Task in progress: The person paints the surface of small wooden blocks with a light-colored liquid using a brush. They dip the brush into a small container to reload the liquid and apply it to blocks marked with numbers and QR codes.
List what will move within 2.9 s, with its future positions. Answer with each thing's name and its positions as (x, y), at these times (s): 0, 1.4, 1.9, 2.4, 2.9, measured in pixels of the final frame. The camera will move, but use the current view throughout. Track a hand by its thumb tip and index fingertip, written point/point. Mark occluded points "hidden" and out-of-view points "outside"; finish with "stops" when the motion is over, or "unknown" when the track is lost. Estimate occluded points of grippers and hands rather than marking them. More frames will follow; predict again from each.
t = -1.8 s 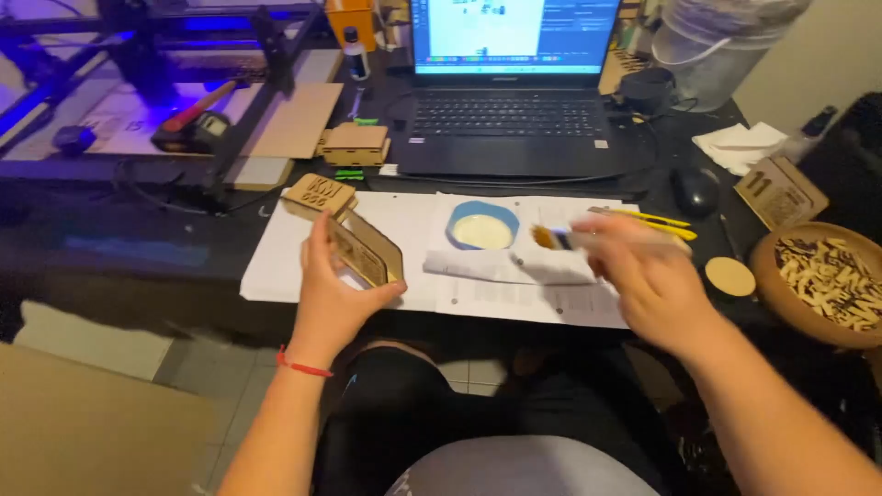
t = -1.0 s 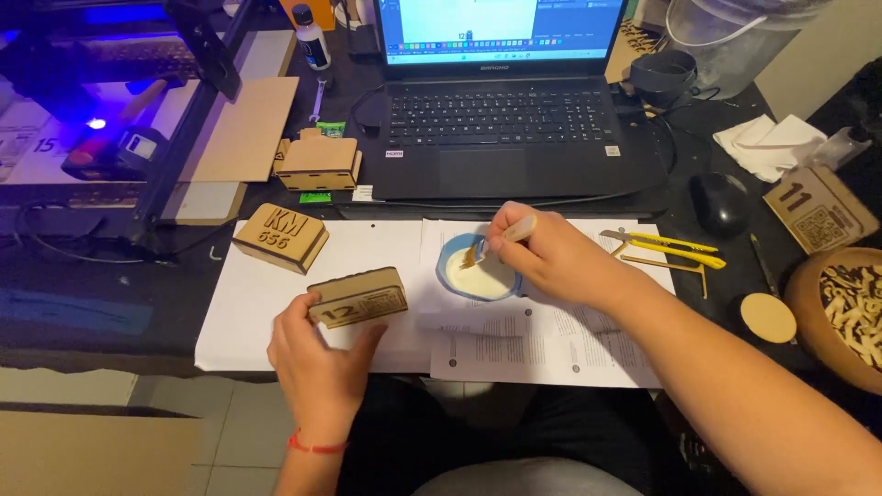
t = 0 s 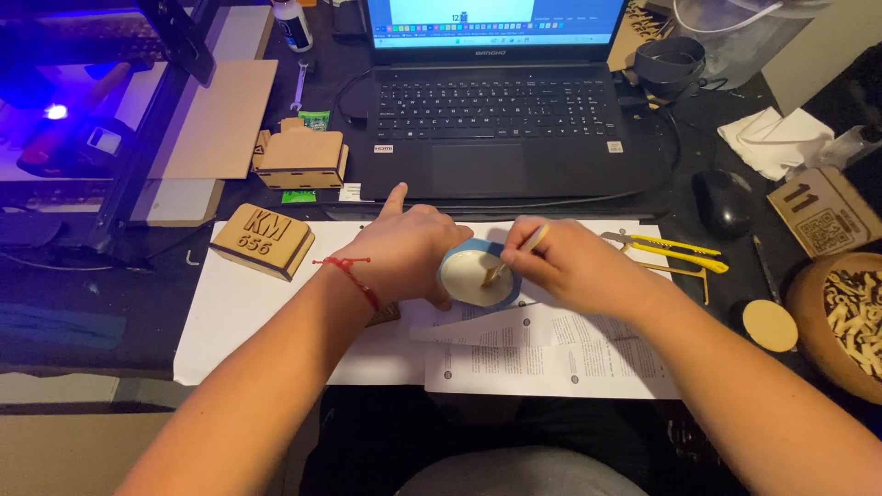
wooden stand engraved with 12 and a QR code: (383, 313) (358, 315) (336, 342) (431, 431) outside
flat paintbrush with wooden handle: (515, 255) (561, 268) (472, 321) (523, 421) outside
left hand: (446, 314)/(453, 269) (338, 358)/(308, 370) (294, 382)/(306, 375) (387, 462)/(386, 442) outside
right hand: (504, 254)/(522, 280) (604, 240)/(569, 259) (543, 313)/(504, 311) (544, 434)/(519, 405) outside

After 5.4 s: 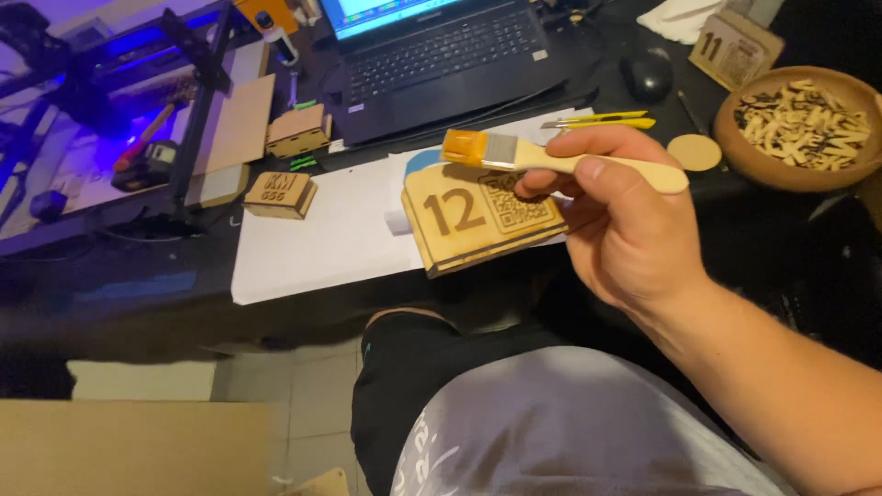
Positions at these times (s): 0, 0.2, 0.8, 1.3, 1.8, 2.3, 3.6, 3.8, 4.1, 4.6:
wooden stand engraved with 12 and a QR code: (482, 216) (488, 217) (467, 278) (448, 294) (431, 290) (435, 292) (443, 303) (448, 304) (446, 317) (443, 324)
flat paintbrush with wooden handle: (562, 161) (575, 169) (545, 236) (538, 258) (534, 255) (520, 264) (546, 243) (558, 262) (585, 233) (602, 240)
left hand: outside/(225, 476) (321, 429)/(309, 422) (479, 352)/(392, 232) (476, 353)/(398, 263) (472, 336)/(393, 254) (473, 344)/(395, 261) (478, 350)/(397, 276) (483, 354)/(402, 278) (474, 369)/(389, 288) (470, 380)/(388, 297)
right hand: (580, 171)/(559, 154) (590, 175)/(569, 157) (564, 250)/(538, 228) (565, 272)/(535, 250) (556, 242)/(536, 234) (540, 240)/(525, 237) (553, 235)/(541, 231) (567, 250)/(549, 249) (586, 224)/(571, 221) (603, 242)/(577, 240)

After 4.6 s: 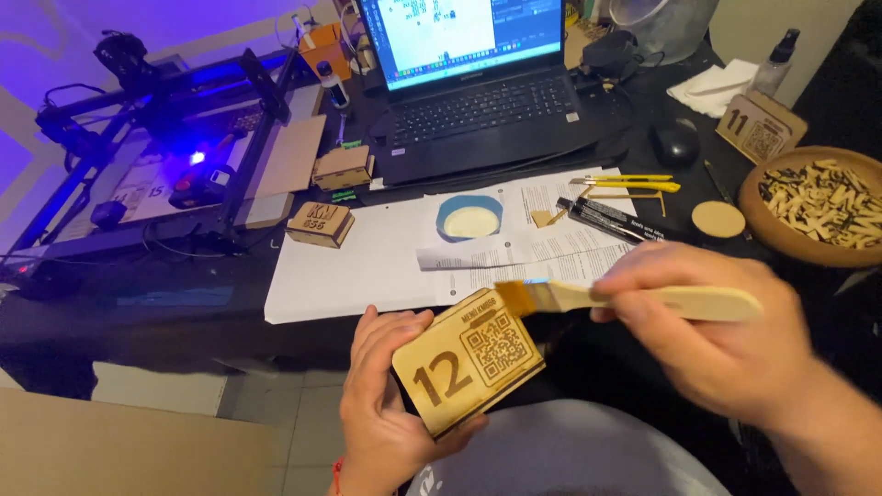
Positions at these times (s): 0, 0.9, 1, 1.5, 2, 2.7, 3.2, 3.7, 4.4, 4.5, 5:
wooden stand engraved with 12 and a QR code: (467, 362) (468, 353) (475, 354) (473, 347) (473, 350) (364, 339) (363, 343) (363, 346) stops
flat paintbrush with wooden handle: (623, 299) (621, 291) (612, 342) (625, 307) (592, 339) (456, 206) (462, 209) (477, 200) (485, 185) stops
left hand: (488, 419)/(419, 332) (498, 394)/(426, 336) (499, 390)/(435, 337) (493, 381)/(434, 336) (492, 387)/(437, 334) (393, 360)/(318, 332) (394, 367)/(320, 333) (394, 370)/(320, 336) (395, 374)/(324, 338) stops
right hand: (624, 301)/(599, 296) (621, 289)/(603, 290) (596, 340)/(579, 335) (629, 300)/(616, 301) (600, 323)/(584, 330) (457, 208)/(452, 213) (455, 212)/(457, 216) (479, 199)/(465, 206) (482, 181)/(479, 162) (484, 177)/(482, 161) (486, 164)/(484, 169)

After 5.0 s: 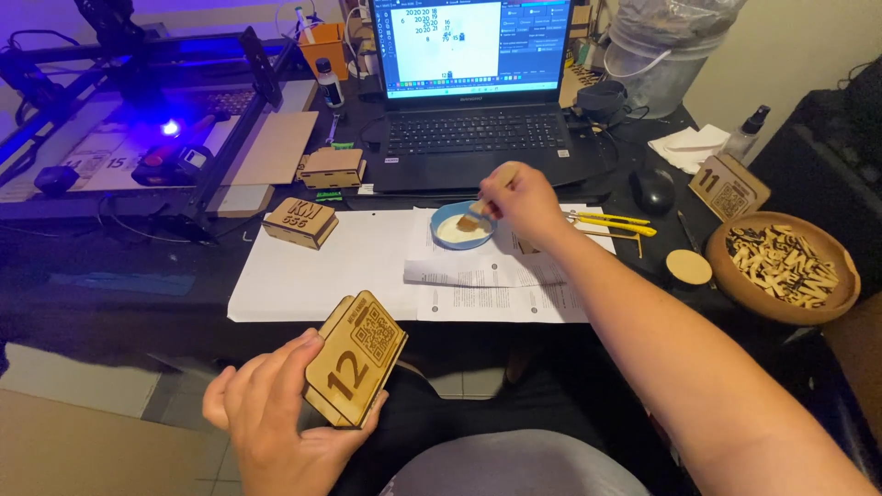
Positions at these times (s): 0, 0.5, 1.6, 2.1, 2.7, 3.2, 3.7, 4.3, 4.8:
wooden stand engraved with 12 and a QR code: (353, 360) (381, 355) (408, 359) (414, 360) (402, 367) (417, 361) (413, 371) (403, 383) (424, 375)
flat paintbrush with wooden handle: (487, 201) (516, 239) (507, 333) (495, 376) (544, 315) (532, 388) (545, 344) (577, 311) (510, 436)
left hand: (382, 391)/(312, 340) (410, 393)/(345, 329) (442, 399)/(374, 331) (445, 404)/(379, 338) (423, 400)/(380, 355) (414, 385)/(405, 357) (433, 405)/(385, 354) (430, 437)/(360, 344) (446, 429)/(390, 358)
right hand: (486, 185)/(483, 190) (542, 217)/(533, 222) (511, 325)/(498, 331) (505, 362)/(491, 367) (556, 314)/(539, 315) (536, 373)/(539, 375) (546, 322)/(547, 331) (573, 304)/(564, 306) (512, 448)/(502, 434)

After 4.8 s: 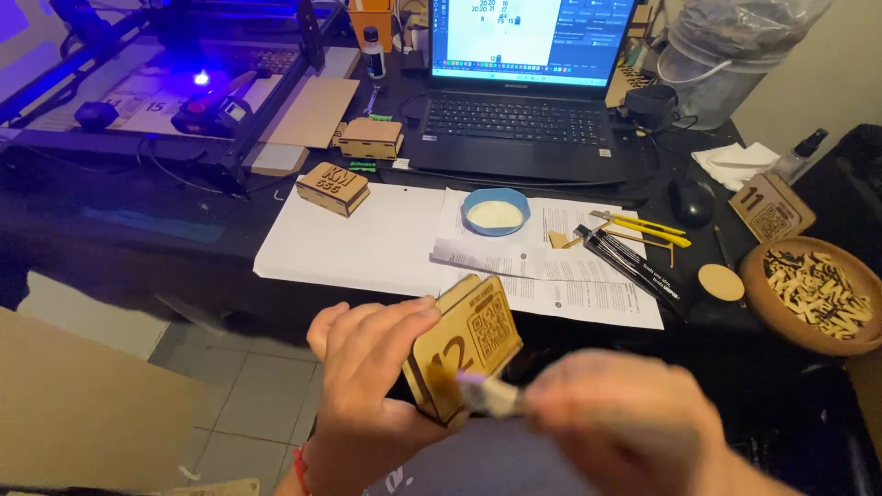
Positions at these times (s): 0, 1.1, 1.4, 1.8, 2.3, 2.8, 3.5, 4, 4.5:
wooden stand engraved with 12 and a QR code: (462, 344) (474, 360) (472, 361) (492, 389) (472, 386) (471, 373) (473, 371) (473, 379) (476, 380)
flat paintbrush with wooden handle: (551, 411) (562, 379) (568, 363) (521, 312) (588, 255) (637, 283) (667, 337) (636, 317) (582, 339)
left hand: (477, 399)/(431, 322) (488, 414)/(383, 292) (490, 419)/(375, 293) (485, 450)/(385, 264) (471, 449)/(347, 268) (480, 433)/(341, 279) (477, 426)/(343, 252) (475, 442)/(334, 264) (478, 443)/(341, 270)
right hand: (554, 422)/(542, 408) (560, 385)/(543, 368) (572, 361)/(554, 357) (533, 281)/(505, 307) (586, 227)/(556, 253) (637, 263)/(617, 273) (651, 370)/(633, 349) (619, 322)/(603, 327) (574, 347)/(552, 349)

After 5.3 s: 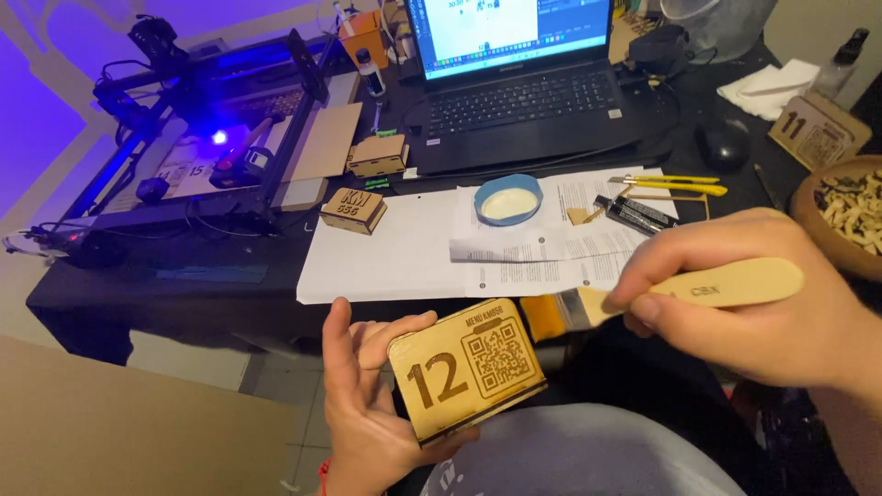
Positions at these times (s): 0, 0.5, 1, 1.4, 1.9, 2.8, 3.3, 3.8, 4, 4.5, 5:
wooden stand engraved with 12 and a QR code: (466, 371) (456, 374) (469, 370) (461, 361) (480, 351) (457, 351) (444, 351) (433, 338) (440, 333) (431, 334) (442, 342)
flat paintbrush with wooden handle: (656, 296) (640, 316) (583, 415) (690, 374) (597, 406) (617, 447) (624, 426) (613, 407) (613, 377) (606, 408) (650, 303)
left hand: (479, 430)/(341, 300) (467, 439)/(328, 309) (495, 422)/(358, 331) (489, 391)/(379, 368) (480, 382)/(435, 382) (489, 384)/(374, 339) (483, 398)/(366, 334) (457, 401)/(359, 320) (462, 381)/(358, 321) (461, 412)/(355, 319) (492, 380)/(331, 315)
right hand: (631, 306)/(613, 310) (624, 325)/(611, 332) (550, 426)/(541, 429) (660, 404)/(642, 364) (568, 422)/(559, 406) (605, 457)/(589, 443) (617, 427)/(606, 396) (607, 411)/(599, 384) (606, 372)/(605, 364) (603, 396)/(596, 379) (650, 294)/(639, 302)

